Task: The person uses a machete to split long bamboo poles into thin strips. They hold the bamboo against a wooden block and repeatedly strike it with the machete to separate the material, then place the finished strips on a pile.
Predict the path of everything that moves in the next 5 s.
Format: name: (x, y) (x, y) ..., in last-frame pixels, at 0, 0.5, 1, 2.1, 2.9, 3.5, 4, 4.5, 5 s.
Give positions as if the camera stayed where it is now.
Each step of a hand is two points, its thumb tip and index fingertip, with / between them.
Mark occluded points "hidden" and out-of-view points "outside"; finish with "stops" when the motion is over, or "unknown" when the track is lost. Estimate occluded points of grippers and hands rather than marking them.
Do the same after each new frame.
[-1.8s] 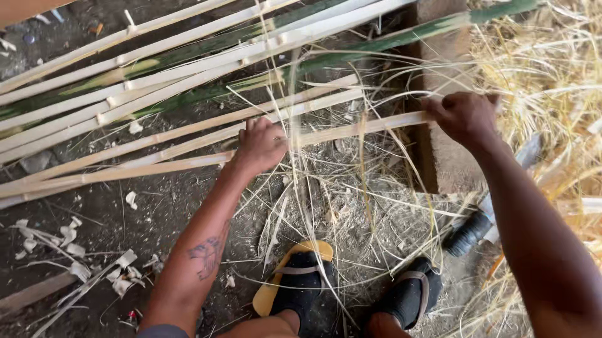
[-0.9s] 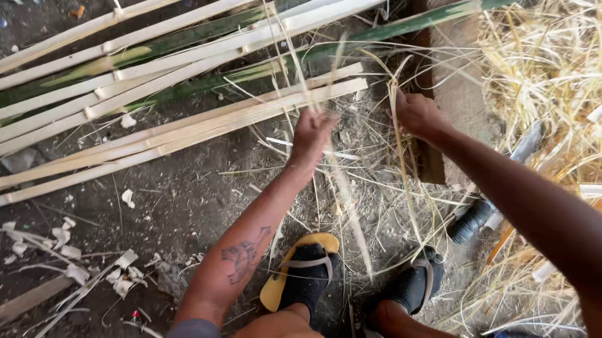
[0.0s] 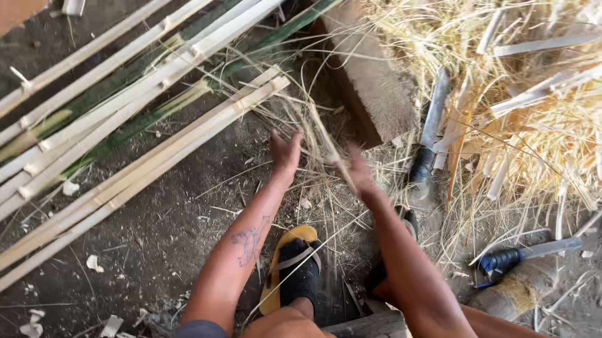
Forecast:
long white bamboo strip: (136, 92) (136, 92) (136, 92) (136, 92) (136, 92) (131, 109) (178, 148) (259, 138) (336, 122)
bunch of stringy bamboo shavings: (315, 136) (493, 122) (584, 139) hidden hidden hidden hidden hidden hidden
few long bamboo slivers: hidden hidden (274, 125) (289, 127) hidden hidden hidden hidden hidden
left hand: (302, 133)/(288, 132) (449, 86)/(439, 59) (325, 160)/(313, 145) (226, 151)/(217, 141) (177, 132)/(152, 111) (130, 113)/(137, 112) (190, 87)/(193, 77) (365, 115)/(367, 107) (328, 148)/(317, 125)
right hand: (330, 165)/(345, 147) (475, 124)/(473, 128) (574, 167)/(592, 164) (341, 156)/(335, 155) (254, 136)/(255, 114) (234, 156)/(236, 145) (241, 163)/(244, 148) (282, 128)/(281, 134) (538, 147)/(531, 142)

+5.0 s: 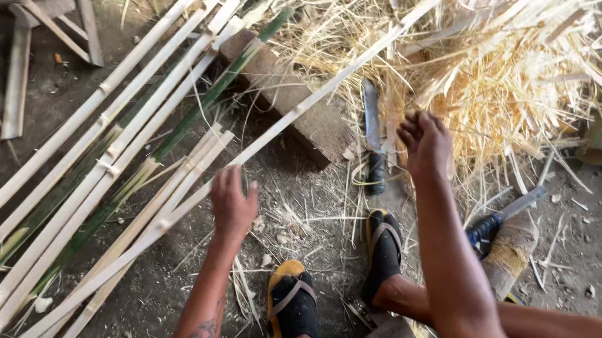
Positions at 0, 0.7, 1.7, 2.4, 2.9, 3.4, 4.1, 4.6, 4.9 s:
long white bamboo strip: (240, 161) (273, 150) stops
machete with black handle: (373, 136) (384, 118) (405, 204) (423, 168) (413, 151) (349, 161) (414, 181) (444, 133) (346, 158)
single thin bamboo sliver: (334, 219) (356, 162) (302, 150) (327, 57) hidden hidden hidden hidden hidden
handful of short bamboo scraps: hidden hidden hidden hidden (324, 119) (321, 153) (343, 178) (325, 132) (314, 156)
left hand: (259, 179)/(241, 163) (326, 180)/(328, 185) (309, 155)/(313, 164) (316, 56)/(295, 60) (326, 137)/(319, 130) (316, 161)/(306, 177) (351, 199)/(339, 176) (312, 154)/(307, 149) (300, 169)/(298, 173)
right hand: (426, 111)/(420, 109) (373, 164)/(406, 149) (404, 232)/(421, 207) (417, 220)/(430, 207) (397, 214)/(412, 200) (358, 211)/(363, 204) (388, 229)/(392, 230) (386, 208)/(397, 204) (356, 211)/(361, 203)

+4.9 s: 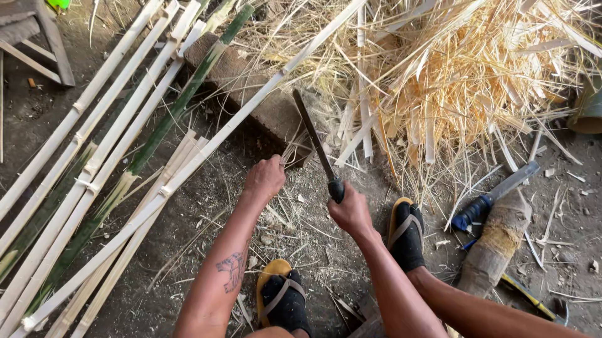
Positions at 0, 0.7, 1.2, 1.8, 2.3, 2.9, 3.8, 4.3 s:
long white bamboo strip: (212, 146) (212, 146) (221, 145) (208, 166) (248, 140) (329, 48) (305, 70) (293, 74)
machete with black handle: (318, 150) (361, 169) (332, 165) (313, 165) (324, 163) (288, 152) (272, 144) (247, 181)
handful of short bamboo scraps: (293, 152) (373, 9) hidden hidden hidden hidden hidden hidden
left hand: (280, 166)/(279, 170) (375, 41)/(360, 36) (241, 145)/(234, 141) (288, 107)/(259, 79) (214, 180)/(204, 182) (220, 181)/(209, 175) (288, 98)/(288, 86) (288, 96)/(287, 86)
right hand: (333, 201)/(338, 194) (336, 206)/(341, 207) (313, 209)/(319, 208) (299, 211)/(307, 210) (309, 202)/(317, 203) (293, 183)/(300, 179) (287, 191)/(288, 189) (257, 215)/(259, 214)

